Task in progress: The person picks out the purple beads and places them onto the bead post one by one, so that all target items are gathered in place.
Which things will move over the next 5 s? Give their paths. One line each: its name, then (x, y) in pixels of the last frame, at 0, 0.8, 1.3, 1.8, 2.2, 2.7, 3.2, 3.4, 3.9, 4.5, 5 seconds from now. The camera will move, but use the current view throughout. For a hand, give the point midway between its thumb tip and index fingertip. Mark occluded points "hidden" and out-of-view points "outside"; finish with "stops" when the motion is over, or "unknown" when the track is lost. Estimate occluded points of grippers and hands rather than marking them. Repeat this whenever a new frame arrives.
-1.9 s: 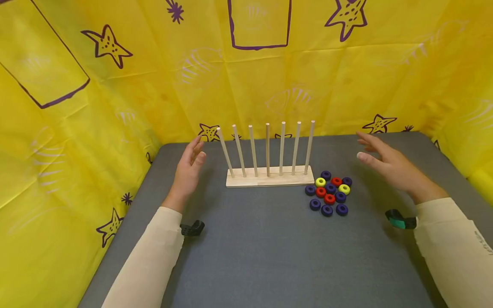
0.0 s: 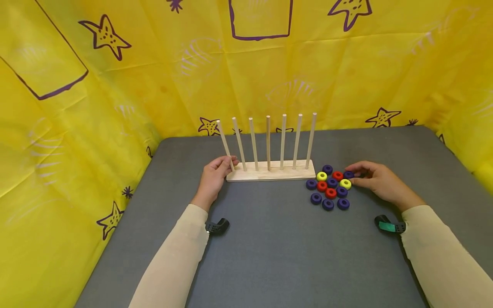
purple bead: (348, 175) (349, 169) (342, 164) (327, 159) (315, 144) (298, 127) (286, 107) (281, 105) (265, 112) (262, 115) (263, 117)
right hand: (347, 175) (347, 169) (340, 165) (325, 161) (313, 146) (298, 129) (288, 109) (282, 106) (267, 114) (264, 117) (264, 119)

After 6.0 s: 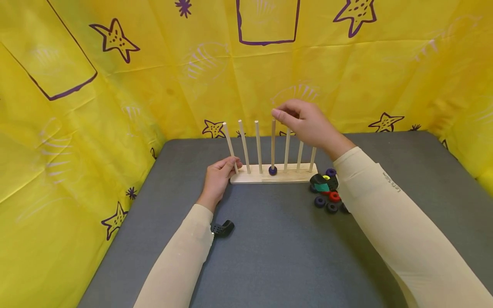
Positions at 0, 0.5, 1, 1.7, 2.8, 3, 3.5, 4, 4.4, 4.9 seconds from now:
right hand: (271, 115) (284, 94) (296, 87) (319, 89) (329, 114) (332, 118) (336, 134) (341, 148) (335, 161) (328, 170)

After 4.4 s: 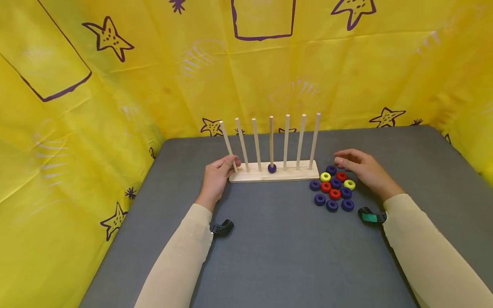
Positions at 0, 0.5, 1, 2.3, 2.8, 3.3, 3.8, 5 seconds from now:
purple bead: (331, 170) (331, 170) (331, 169) (333, 162) (332, 159) (327, 156) (327, 145) (325, 118)
right hand: (335, 157) (328, 167) (328, 168) (330, 161) (328, 159) (325, 157) (324, 146) (321, 120)

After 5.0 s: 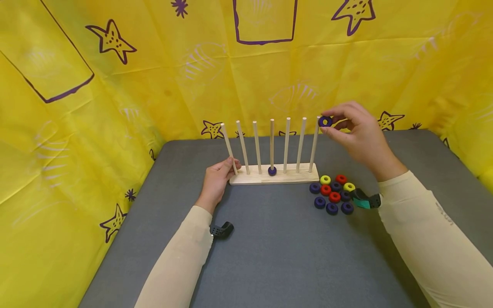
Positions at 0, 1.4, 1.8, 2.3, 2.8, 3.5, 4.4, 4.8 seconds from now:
purple bead: (325, 121) (282, 116) (274, 116) (272, 119) (273, 117) (276, 164) stops
right hand: (322, 123) (277, 116) (270, 116) (267, 120) (267, 120) (267, 122) (282, 99) (290, 93)

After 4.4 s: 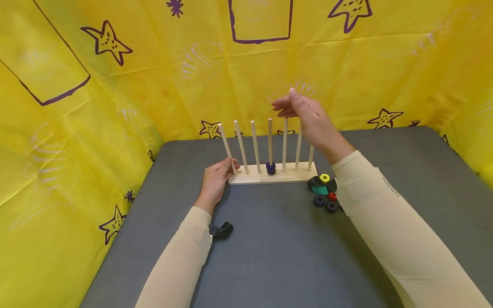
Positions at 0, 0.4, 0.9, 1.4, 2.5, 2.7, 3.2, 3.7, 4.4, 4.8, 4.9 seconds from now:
right hand: (279, 98) (287, 92) (303, 89) (320, 93) (332, 121) (329, 131) (319, 155) (310, 178) (308, 188) stops

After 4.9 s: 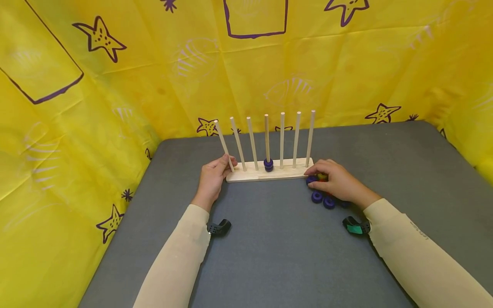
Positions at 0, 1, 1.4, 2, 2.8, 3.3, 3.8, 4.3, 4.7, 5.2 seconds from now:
purple bead: (312, 180) (313, 171) (313, 169) (310, 167) (307, 163) (305, 157) (292, 136) (282, 124) (278, 116) (272, 112)
right hand: (306, 181) (308, 172) (308, 172) (305, 170) (302, 166) (300, 161) (288, 140) (279, 126) (275, 118) (269, 115)

